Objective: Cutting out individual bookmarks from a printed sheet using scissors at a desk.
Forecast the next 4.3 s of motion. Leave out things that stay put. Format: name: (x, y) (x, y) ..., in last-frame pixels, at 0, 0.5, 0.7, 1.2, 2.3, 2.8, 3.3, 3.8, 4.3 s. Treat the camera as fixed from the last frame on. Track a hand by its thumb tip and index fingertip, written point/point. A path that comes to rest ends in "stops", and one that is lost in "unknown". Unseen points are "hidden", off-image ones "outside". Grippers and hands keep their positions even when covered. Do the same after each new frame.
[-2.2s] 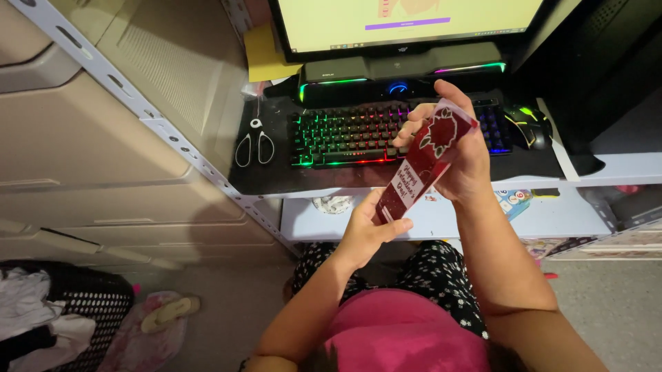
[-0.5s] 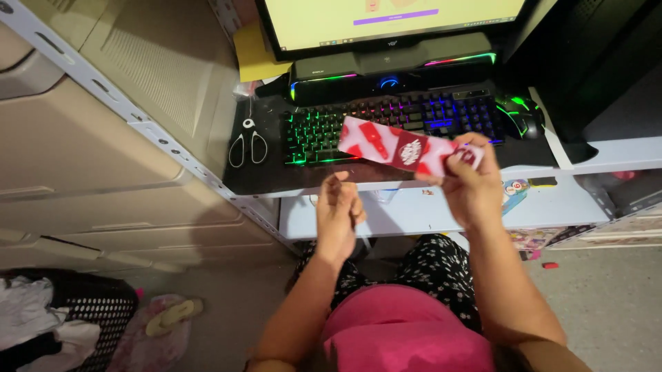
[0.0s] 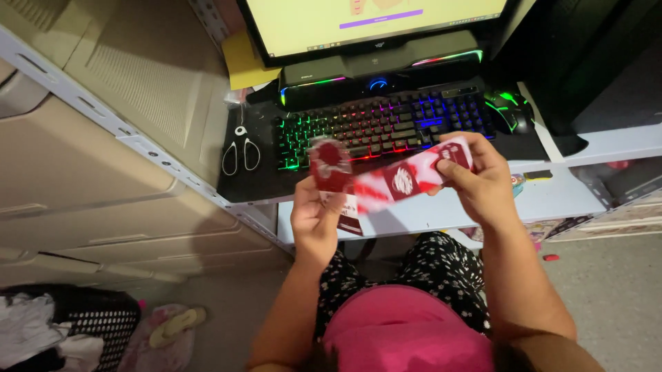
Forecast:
dark red rose bookmark: (336, 188) (379, 223) (374, 222) (341, 218) (358, 188) (358, 191) (362, 188) (360, 277) (362, 275)
pink and red Valentine's bookmark: (401, 181) (415, 196) (407, 192) (403, 206) (388, 198) (394, 199) (395, 200) (372, 195) (378, 193)
bookmark stack with red hearts on top: hidden hidden hidden hidden hidden hidden hidden (413, 192) (410, 174)
left hand: (341, 197)/(325, 179) (383, 223)/(375, 217) (381, 221)/(368, 214) (347, 215)/(288, 169) (374, 207)/(362, 212) (377, 209)/(364, 214) (377, 208)/(368, 215) (359, 201)/(357, 207) (372, 205)/(364, 209)
right hand: (437, 164)/(445, 137) (417, 163)/(421, 135) (418, 169)/(420, 131) (416, 177)/(412, 150) (408, 209)/(405, 181) (413, 212)/(411, 182) (415, 213)/(413, 185) (417, 207)/(417, 183) (413, 197)/(411, 180)

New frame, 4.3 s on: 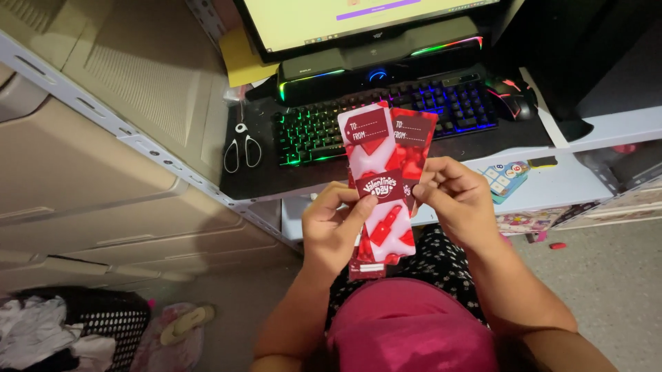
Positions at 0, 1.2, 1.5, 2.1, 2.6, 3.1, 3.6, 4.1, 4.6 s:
dark red rose bookmark: (365, 269) (365, 159) (365, 154) (366, 143) (357, 143) (342, 156) (311, 138) (305, 130) (305, 130)
pink and red Valentine's bookmark: (379, 186) (384, 152) (384, 135) (385, 111) (375, 109) (365, 155) (326, 135) stops
bookmark stack with red hearts on top: (411, 165) (410, 203) (406, 202) (405, 190) (400, 185) (441, 171) (413, 183) (386, 190) (402, 227)
left hand: (373, 198)/(365, 202) (398, 184)/(387, 184) (387, 180)/(382, 184) (394, 172)/(385, 180) (382, 170)/(380, 177) (368, 172)/(347, 143) (325, 139)/(298, 114) (374, 178)/(351, 148) (390, 198)/(374, 161)
right hand: (414, 189)/(412, 172) (407, 205)/(408, 179) (416, 195)/(407, 177) (416, 195)/(398, 173) (417, 193)/(397, 176) (438, 188)/(437, 172) (416, 189)/(411, 182) (388, 202)/(382, 188) (397, 240)/(390, 210)

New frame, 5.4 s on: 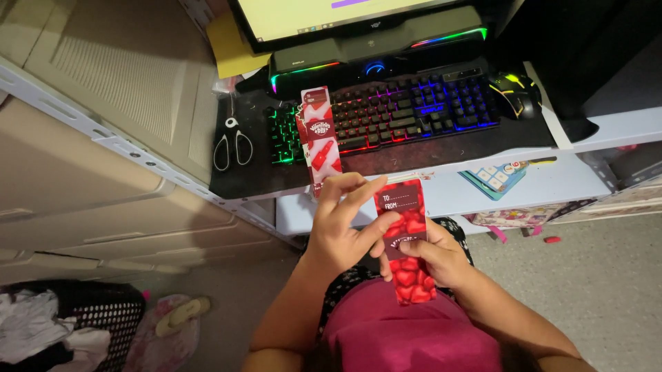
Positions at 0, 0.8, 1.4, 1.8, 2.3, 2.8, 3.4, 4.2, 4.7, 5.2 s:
bookmark stack with red hearts on top: (407, 240) (407, 240) (410, 226) (412, 230) (410, 232) (411, 235) (408, 239) (410, 244) stops
left hand: (395, 212)/(381, 178) (398, 226)/(384, 183) (385, 213)/(376, 191) (397, 207)/(379, 170) (395, 214)/(377, 172) (391, 238)/(400, 221) (382, 213)/(376, 182) (388, 234)/(393, 220) (386, 214)/(374, 187) (395, 250)/(395, 228)
right hand: (396, 251)/(382, 223) (402, 251)/(385, 224) (414, 239)/(400, 218) (411, 252)/(395, 225) (409, 256)/(390, 225) (408, 256)/(391, 227) (422, 238)/(388, 243) (423, 243)/(392, 241) (424, 241)/(383, 244) (422, 237)/(408, 226)

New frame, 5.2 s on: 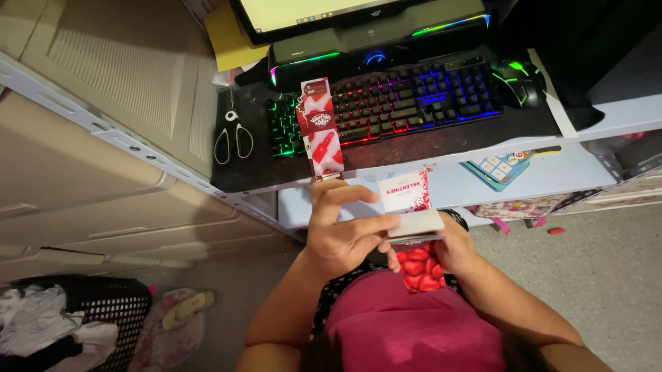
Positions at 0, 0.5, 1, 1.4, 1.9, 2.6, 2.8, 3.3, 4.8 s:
bookmark stack with red hearts on top: (415, 236) (414, 251) (417, 236) (448, 195) (445, 189) (444, 181) (434, 189) (432, 213) (429, 184)
white bookmark with heart confetti: (404, 193) (398, 207) (339, 170) (384, 187) (393, 184) (405, 163) (405, 176) (399, 208) (396, 174)
left hand: (396, 240)/(397, 218) (405, 206)/(399, 172) (298, 130)/(293, 106) (356, 198)/(350, 177) (381, 190)/(378, 184) (393, 170)/(384, 169) (401, 188)/(389, 186) (392, 202)/(402, 184) (387, 158)/(394, 152)
right hand: (424, 228)/(411, 218) (423, 226)/(383, 230) (411, 227)/(395, 216) (442, 184)/(437, 185) (448, 173)/(431, 185) (447, 169)/(441, 172) (436, 174)/(432, 176) (427, 200)/(422, 198) (424, 164)/(416, 165)

